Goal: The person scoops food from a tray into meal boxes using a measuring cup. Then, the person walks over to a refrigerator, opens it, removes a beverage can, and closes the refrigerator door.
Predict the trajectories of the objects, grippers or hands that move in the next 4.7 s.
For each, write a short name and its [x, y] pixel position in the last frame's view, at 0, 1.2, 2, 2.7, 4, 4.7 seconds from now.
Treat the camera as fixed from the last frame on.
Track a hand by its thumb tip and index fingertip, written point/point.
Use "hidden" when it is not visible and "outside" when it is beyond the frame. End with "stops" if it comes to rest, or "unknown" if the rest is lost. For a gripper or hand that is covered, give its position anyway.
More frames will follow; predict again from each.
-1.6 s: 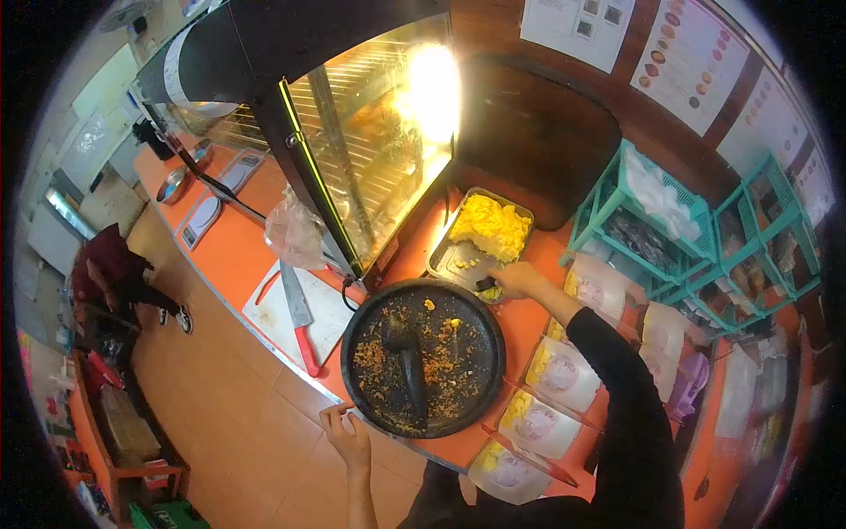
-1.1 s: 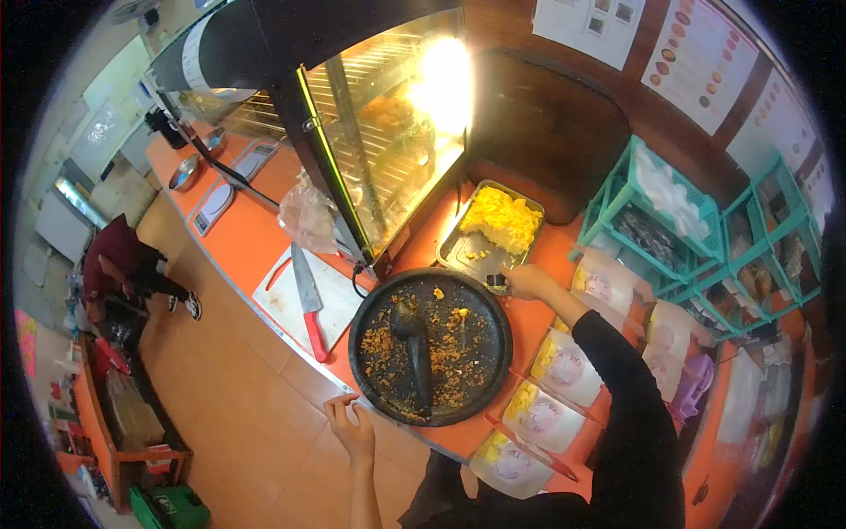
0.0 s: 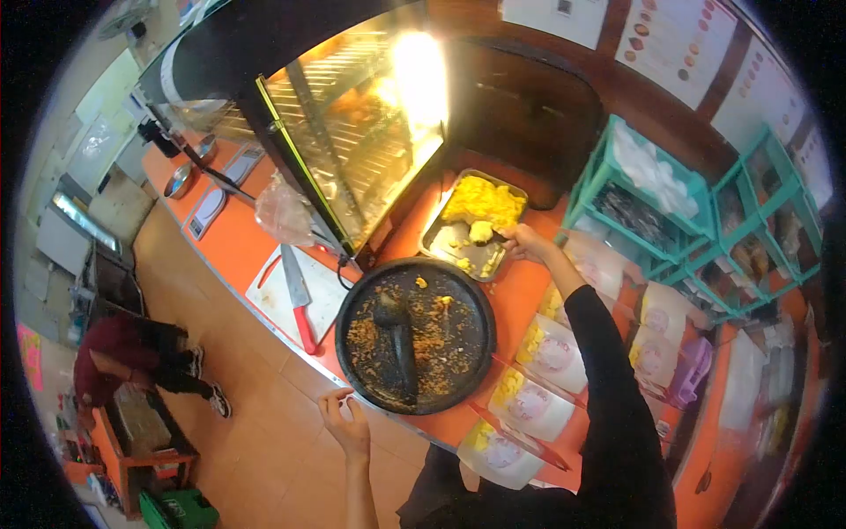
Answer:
black measuring cup: [481, 233] [641, 424] [622, 399] [626, 401] [454, 213] [438, 237]
left hand: [349, 400]/[350, 393] [610, 471]/[622, 457] unknown
right hand: [501, 231]/[510, 236] [661, 420]/[649, 421] [633, 412]/[632, 393] [635, 411]/[633, 398] [451, 229]/[455, 201] [456, 242]/[444, 226]

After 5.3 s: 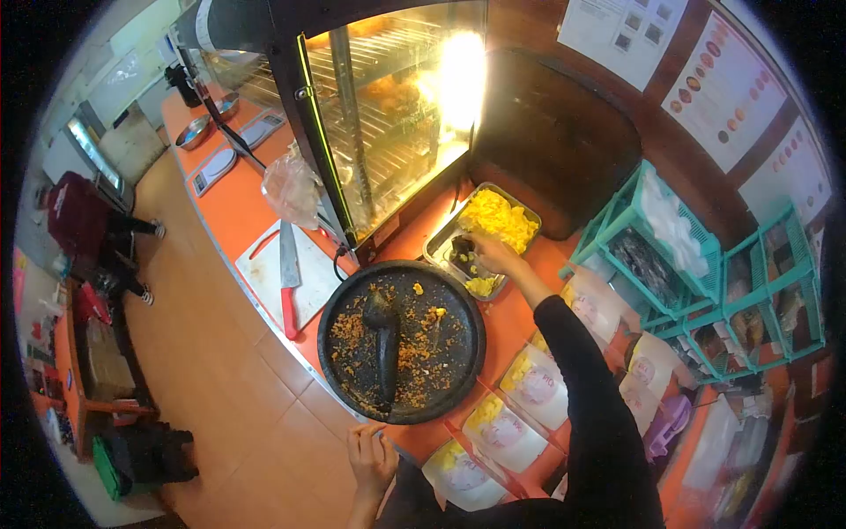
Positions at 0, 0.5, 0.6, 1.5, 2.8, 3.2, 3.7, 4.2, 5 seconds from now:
black measuring cup: [463, 246] [483, 276] [480, 278] [482, 290] [561, 294] [627, 506] [581, 492] [577, 497] [581, 503]
left hand: [380, 438]/[380, 429] [373, 440]/[373, 431] [370, 441]/[371, 432] [372, 450]/[371, 439] [396, 449]/[400, 443] outside/[568, 521] [539, 525]/[558, 501] [551, 520]/[561, 502] [550, 510]/[556, 489]
right hand: [476, 255]/[467, 238] [493, 281]/[497, 270] [487, 280]/[488, 270] [496, 284]/[492, 275] [575, 285]/[578, 294] [642, 498]/[626, 495] [579, 501]/[582, 491] [578, 510]/[586, 491] [589, 508]/[594, 495]

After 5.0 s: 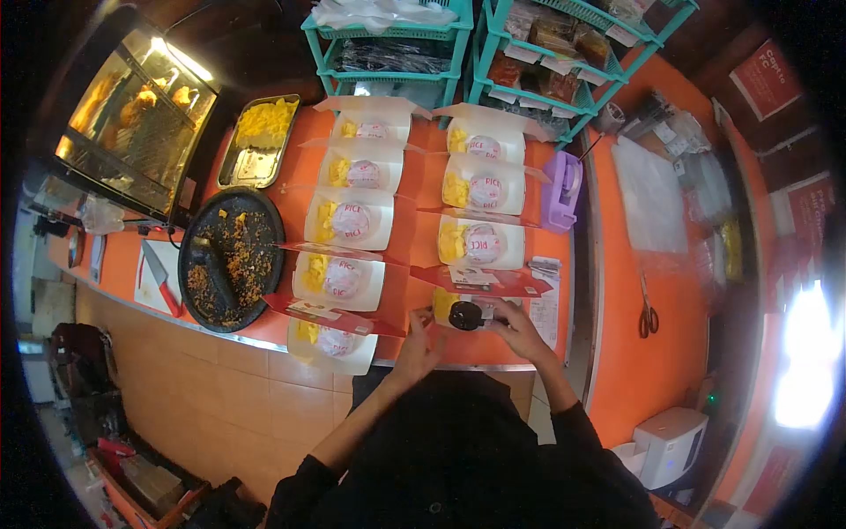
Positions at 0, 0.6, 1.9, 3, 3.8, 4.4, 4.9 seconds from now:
black measuring cup: [465, 315] [450, 303] [255, 166] [236, 179] [236, 179] [236, 179] hidden
left hand: [442, 339]/[432, 312] [442, 326]/[435, 297] [325, 364]/[313, 354] [243, 375]/[243, 368] [181, 324]/[167, 282] [141, 408]/[143, 372] [90, 426]/[77, 402]
right hand: [491, 318]/[488, 300] [472, 309]/[467, 296] [262, 165]/[262, 150] [279, 162]/[287, 159] [171, 300]/[177, 294] [154, 443]/[126, 406] [102, 420]/[106, 410]

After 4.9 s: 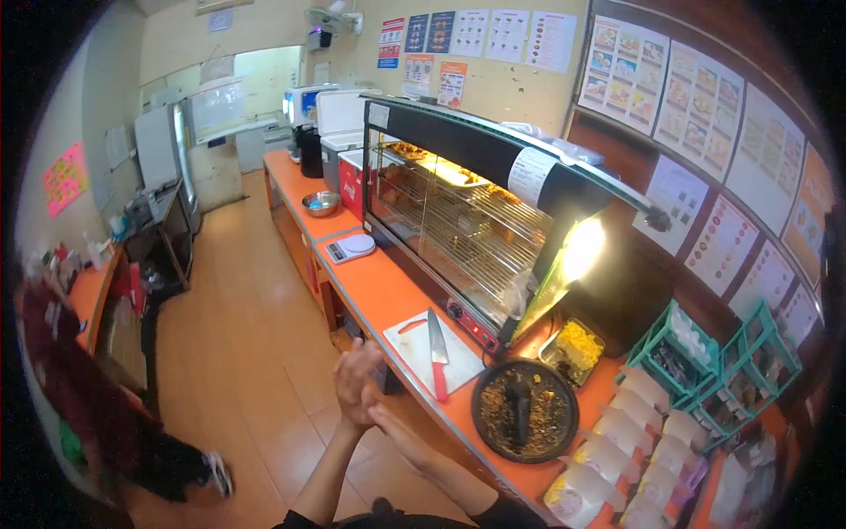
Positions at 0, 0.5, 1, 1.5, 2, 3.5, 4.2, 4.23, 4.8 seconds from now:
glass refrigerator door: [184, 156] [184, 156] [184, 156] [184, 156] [184, 156] [180, 130] [198, 118] stops
left hand: [371, 390]/[381, 354] [342, 321]/[360, 319] [220, 227]/[223, 220] [212, 184]/[216, 183] [196, 160]/[195, 158] [176, 150]/[173, 154] [174, 139]/[169, 136] [174, 139]/[169, 136] [183, 130]/[179, 129]
right hand: [381, 403]/[368, 393] [346, 305]/[356, 296] [213, 248]/[209, 256] [209, 187]/[210, 185] [193, 162]/[190, 168] [183, 139]/[183, 140] [210, 141]/[209, 141] [211, 142]/[210, 143] [207, 132]/[206, 133]

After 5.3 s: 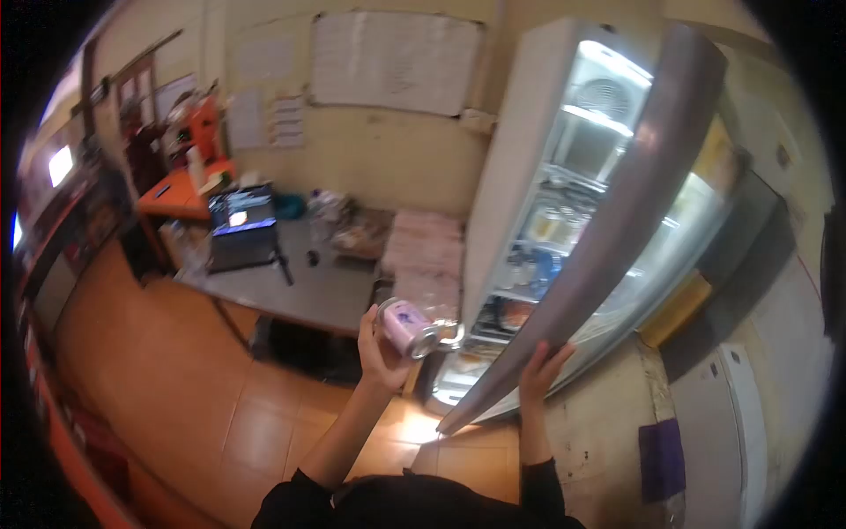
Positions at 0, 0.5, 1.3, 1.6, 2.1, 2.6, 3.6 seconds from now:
glass refrigerator door: [628, 251] [580, 264] hidden hidden hidden hidden hidden
pink beverage can: [407, 328] [221, 353] [129, 308] [98, 331] [54, 334] [39, 315] [31, 278]
left hand: [374, 307]/[402, 305] [207, 343]/[232, 321] [138, 317]/[141, 319] [105, 331]/[106, 344] [61, 335]/[61, 345] [44, 316]/[44, 324] [33, 279]/[34, 284]
right hand: [544, 343]/[563, 335] [516, 264]/[533, 263] [135, 311]/[138, 299] [106, 326]/[104, 318] [59, 330]/[57, 325] [44, 311]/[44, 308] [34, 278]/[34, 275]

